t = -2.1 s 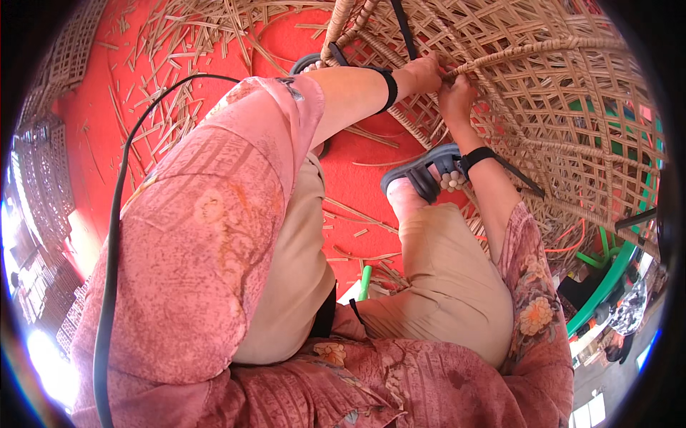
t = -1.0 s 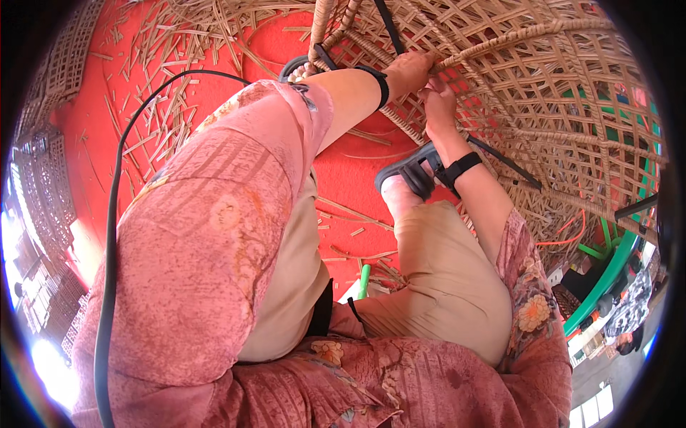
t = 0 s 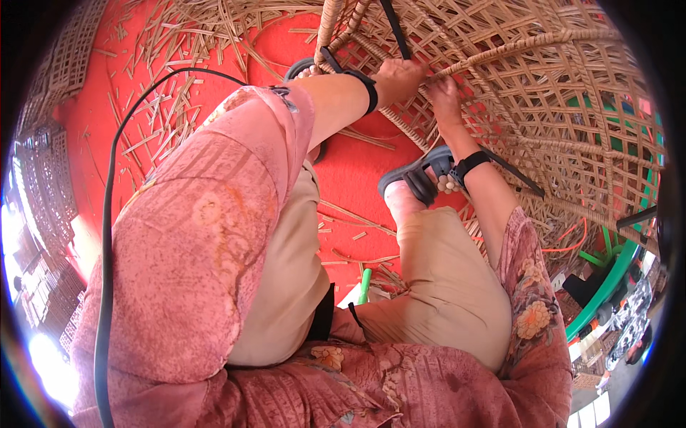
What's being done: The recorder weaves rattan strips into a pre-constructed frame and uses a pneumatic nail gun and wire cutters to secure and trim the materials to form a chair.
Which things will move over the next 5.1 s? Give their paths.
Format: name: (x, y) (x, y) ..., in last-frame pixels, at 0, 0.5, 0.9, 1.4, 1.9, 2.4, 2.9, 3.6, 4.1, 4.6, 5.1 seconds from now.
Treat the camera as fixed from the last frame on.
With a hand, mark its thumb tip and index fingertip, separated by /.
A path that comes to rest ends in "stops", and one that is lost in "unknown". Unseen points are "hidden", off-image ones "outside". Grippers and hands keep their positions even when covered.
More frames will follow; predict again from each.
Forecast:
rattan binding strip: (427, 79) (422, 153) (422, 88) (429, 87) (422, 83) (422, 79) (417, 111) (430, 121) (421, 135) (433, 142) (425, 110)
left hand: (410, 89)/(414, 79) (416, 145)/(401, 139) (413, 87)/(421, 71) (425, 83)/(424, 73) (419, 78)/(422, 71) (411, 81)/(413, 70) (403, 149)/(401, 144) (429, 85)/(429, 74) (430, 82)/(426, 74) (419, 80)/(423, 69) (405, 142)/(405, 136)
right hand: (426, 84)/(431, 74) (421, 83)/(427, 77) (427, 82)/(430, 83) (431, 83)/(433, 80) (425, 90)/(430, 70) (428, 86)/(428, 70) (417, 84)/(427, 85) (433, 87)/(436, 87) (429, 88)/(435, 78) (428, 89)/(432, 73) (423, 83)/(431, 85)

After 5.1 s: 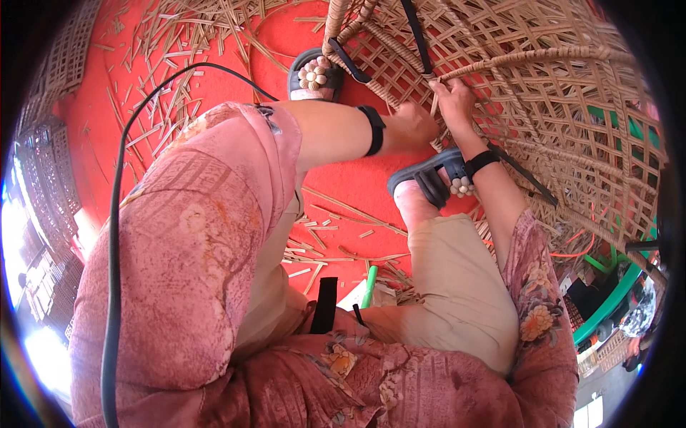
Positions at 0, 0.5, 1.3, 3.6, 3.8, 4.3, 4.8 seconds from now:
rattan binding strip: (434, 107) (433, 115) (440, 87) (419, 75) (425, 89) (439, 146) (443, 146)
left hand: (414, 138)/(414, 133) (437, 80)/(436, 67) (435, 79)/(438, 69) (392, 84)/(401, 70) (408, 111)/(409, 108) (436, 86)/(436, 72) (434, 79)/(440, 74)
right hand: (433, 80)/(441, 82) (438, 79)/(441, 77) (439, 88)/(443, 71) (435, 82)/(438, 81) (423, 83)/(436, 81) (437, 81)/(440, 76) (446, 87)/(448, 91)

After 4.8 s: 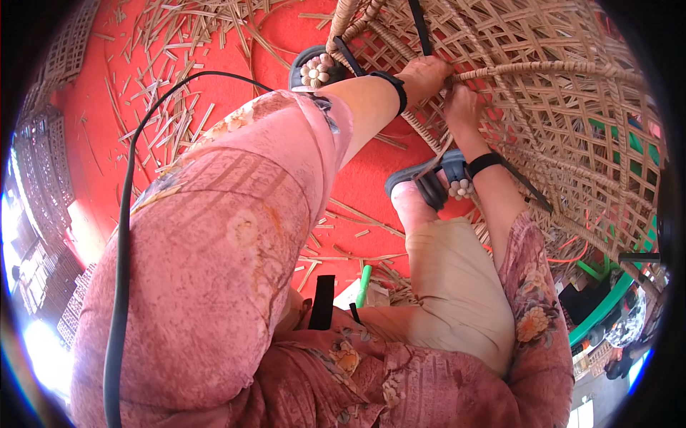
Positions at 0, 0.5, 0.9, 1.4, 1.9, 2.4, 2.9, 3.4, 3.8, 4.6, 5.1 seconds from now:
woven rattan chair frame: (527, 111) (526, 111) (530, 115) (529, 115) (529, 115) (527, 115) (526, 111) (525, 116) (529, 113) (565, 76) (539, 75)
rattan binding strip: (444, 148) (421, 125) (443, 96) (446, 97) (454, 85) (432, 82) (373, 60) (432, 89) (428, 82) hidden hidden
left hand: (438, 81)/(444, 77) (439, 81)/(445, 74) (444, 81)/(448, 76) (442, 80)/(455, 74) (436, 80)/(445, 78) (413, 87)/(416, 83) (405, 98)/(408, 90) (409, 101)/(410, 95) (405, 92)/(410, 88) (396, 93)/(410, 86) (372, 94)/(379, 91)
right hand: (450, 90)/(451, 94) (433, 95)/(428, 98) (451, 93)/(445, 92) (450, 93)/(444, 85) (450, 92)/(447, 90) (445, 87)/(443, 90) (436, 78)/(437, 82) (440, 84)/(440, 83) (424, 93)/(437, 88) (422, 146)/(431, 127) (398, 132)/(409, 121)

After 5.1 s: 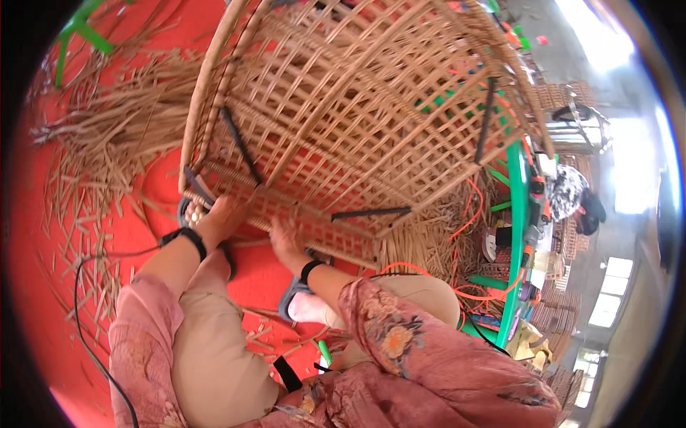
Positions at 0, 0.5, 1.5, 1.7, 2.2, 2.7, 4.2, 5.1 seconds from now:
woven rattan chair frame: (348, 118) (350, 124) (303, 152) (298, 162) (315, 176) (364, 236) (205, 337) (203, 355)
left hand: (239, 214)/(242, 208) (218, 214)/(219, 212) (196, 227)/(198, 222) (200, 201)/(202, 199) (197, 143)/(215, 126) (115, 33)/(196, 3) unknown
right hand: (272, 231)/(275, 217) (255, 243)/(254, 230) (250, 242)/(251, 233) (253, 232)/(253, 225) (281, 196)/(277, 156) (290, 122)/(270, 100) (68, 243)/(59, 230) (159, 13)/(147, 1)

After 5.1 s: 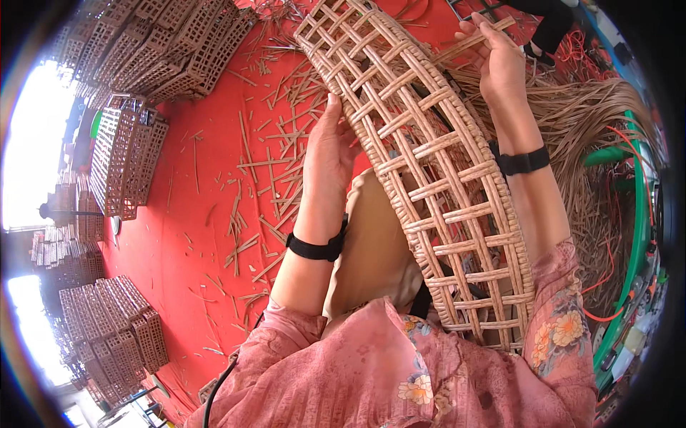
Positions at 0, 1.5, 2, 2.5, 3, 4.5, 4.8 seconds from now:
woven rattan chair frame: (429, 166) (443, 134) (448, 132) (451, 135) (452, 136) (484, 158) (471, 167)
rattan binding strip: (472, 41) hidden hidden hidden hidden (316, 60) (216, 76)
left hand: (328, 97)/(349, 96) (343, 100)/(366, 91) (350, 97)/(371, 88) (345, 95)/(371, 93) (351, 93)/(377, 87) (389, 85)/(399, 70) (374, 85)/(370, 70)
right hand: (486, 25)/(472, 15) (432, 67)/(419, 68) (425, 64)/(412, 65) (426, 66)/(414, 64) (423, 61)/(410, 58) (307, 41)/(317, 37) (184, 62)/(197, 53)

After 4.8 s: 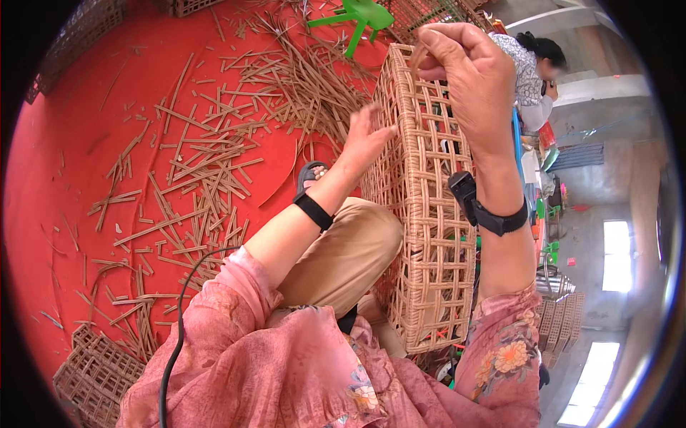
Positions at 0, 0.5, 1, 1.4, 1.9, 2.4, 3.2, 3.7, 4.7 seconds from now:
woven rattan chair frame: (420, 203) (426, 193) (431, 200) (463, 207) (457, 201) (459, 206) (442, 211) (466, 219) (468, 239)
rattan binding strip: (416, 59) (338, 86) (364, 99) (452, 104) (472, 114) (450, 129) (390, 178) (387, 205) (377, 267)
left hand: (394, 123)/(389, 109) (359, 85)/(364, 101) (379, 95)/(378, 107) (463, 106)/(470, 121) (477, 122)/(474, 141) (456, 127)/(456, 148) (398, 182)/(391, 208) (398, 196)/(416, 213) (430, 199)/(424, 208)
right hand: (426, 35)/(421, 35) (489, 200)/(498, 177) (478, 297)/(482, 291) (514, 270)/(509, 269) (517, 248)/(513, 247) (516, 258)/(509, 259) (520, 263)/(521, 260) (437, 224)/(453, 211) (402, 259)/(408, 247)

